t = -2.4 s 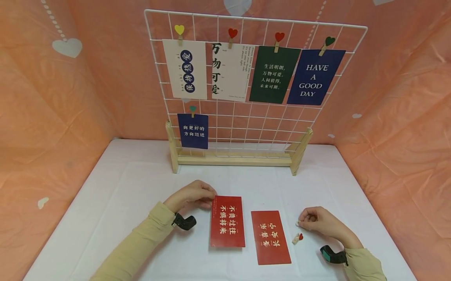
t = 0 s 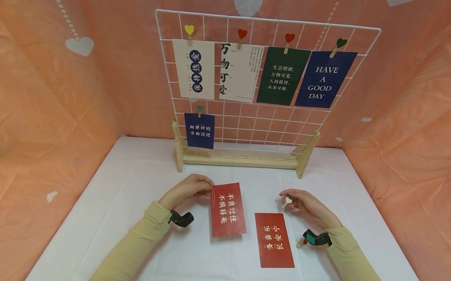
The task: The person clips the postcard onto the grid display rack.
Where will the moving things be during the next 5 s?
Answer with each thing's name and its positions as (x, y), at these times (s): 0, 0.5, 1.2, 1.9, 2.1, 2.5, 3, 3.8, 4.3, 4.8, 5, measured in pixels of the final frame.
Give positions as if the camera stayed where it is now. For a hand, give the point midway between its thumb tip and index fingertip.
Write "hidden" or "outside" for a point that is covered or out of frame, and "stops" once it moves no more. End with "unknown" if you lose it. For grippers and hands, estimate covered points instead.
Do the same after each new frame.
red postcard reading 不负过往 不惧将来: (228, 209) (227, 208) (226, 209) (226, 211) (226, 211) (226, 211) (226, 208) (224, 197) (225, 182) (225, 167) (226, 163)
white heart wooden clip: (288, 202) (289, 216) (289, 216) (289, 215) (289, 215) (288, 214) (288, 207) (276, 188) (267, 178) (264, 168) (263, 164)
left hand: (210, 189) (209, 188) (209, 189) (208, 190) (208, 191) (209, 191) (208, 188) (206, 176) (206, 162) (207, 149) (208, 144)
right hand: (281, 195) (278, 195) (286, 200) (287, 215) (287, 217) (286, 219) (286, 212) (274, 191) (266, 180) (262, 168) (261, 163)

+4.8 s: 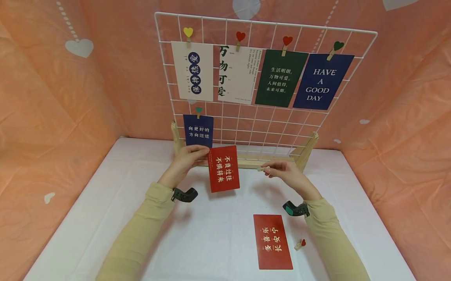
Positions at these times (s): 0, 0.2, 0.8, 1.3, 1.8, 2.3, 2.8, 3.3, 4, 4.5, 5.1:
red postcard reading 不负过往 不惧将来: (223, 169) (225, 165) (228, 156) (232, 148) (233, 140) (233, 136) stops
white heart wooden clip: (262, 169) (262, 165) (257, 157) (253, 142) (249, 126) (243, 119) (239, 116) (237, 116) (235, 117) stops
left hand: (206, 150) (207, 146) (210, 137) (215, 130) (218, 123) (219, 120) stops
right hand: (260, 169) (259, 164) (256, 156) (252, 137) (249, 123) (243, 115) (237, 111) (236, 112) (233, 114) (231, 113) (231, 110)

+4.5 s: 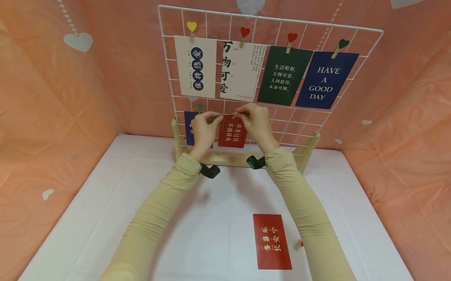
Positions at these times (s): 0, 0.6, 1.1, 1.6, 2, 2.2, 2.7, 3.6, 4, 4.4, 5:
left hand: (220, 114) (219, 116) (218, 116) (217, 117) (222, 124) (224, 130) (224, 142) (235, 173) (240, 185) (247, 195) (251, 203)
right hand: (233, 111) (234, 108) (237, 108) (244, 112) (254, 121) (261, 128) (273, 141) (295, 175) (299, 191) (303, 203) (305, 217)

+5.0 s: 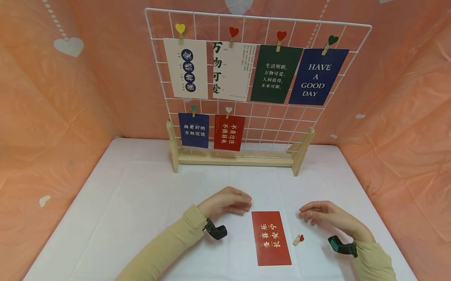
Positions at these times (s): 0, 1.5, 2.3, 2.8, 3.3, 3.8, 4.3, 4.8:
red postcard reading 多喜乐 长安宁: (271, 237) (271, 237) (271, 237) (272, 238) (271, 239) (268, 239) (268, 240) (266, 229)
left hand: (248, 202) (250, 214) (251, 215) (250, 216) (250, 216) (252, 214) (251, 215) (248, 206)
right hand: (302, 213) (299, 225) stops

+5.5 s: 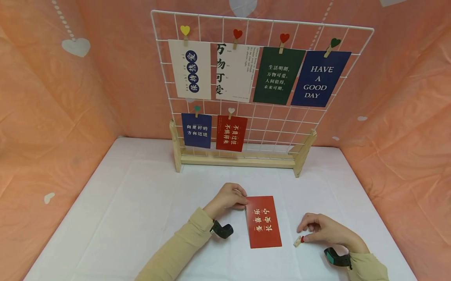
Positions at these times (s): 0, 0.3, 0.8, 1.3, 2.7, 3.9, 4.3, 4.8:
red postcard reading 多喜乐 长安宁: (263, 221) (263, 221) (262, 220) (257, 214) (247, 185) (259, 162) (262, 153) (265, 143)
red heart wooden clip: (300, 241) (299, 241) (297, 238) (295, 224) (282, 183) (276, 152) (274, 142) (276, 131)
left hand: (245, 200) (244, 200) (243, 200) (239, 194) (230, 168) (245, 147) (249, 139) (253, 130)
right hand: (299, 236) (300, 237) (300, 236) (298, 225) (281, 183) (278, 148) (276, 139) (278, 128)

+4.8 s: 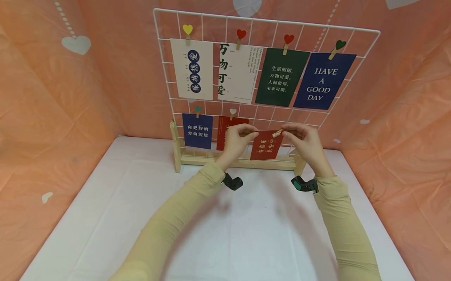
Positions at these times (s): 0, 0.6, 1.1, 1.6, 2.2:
red heart wooden clip: (278, 133) (278, 127) (281, 122) (281, 121) (277, 121)
left hand: (255, 131) (257, 125) (258, 122) stops
right hand: (280, 130) (280, 125) (282, 118) (281, 117) (276, 117)

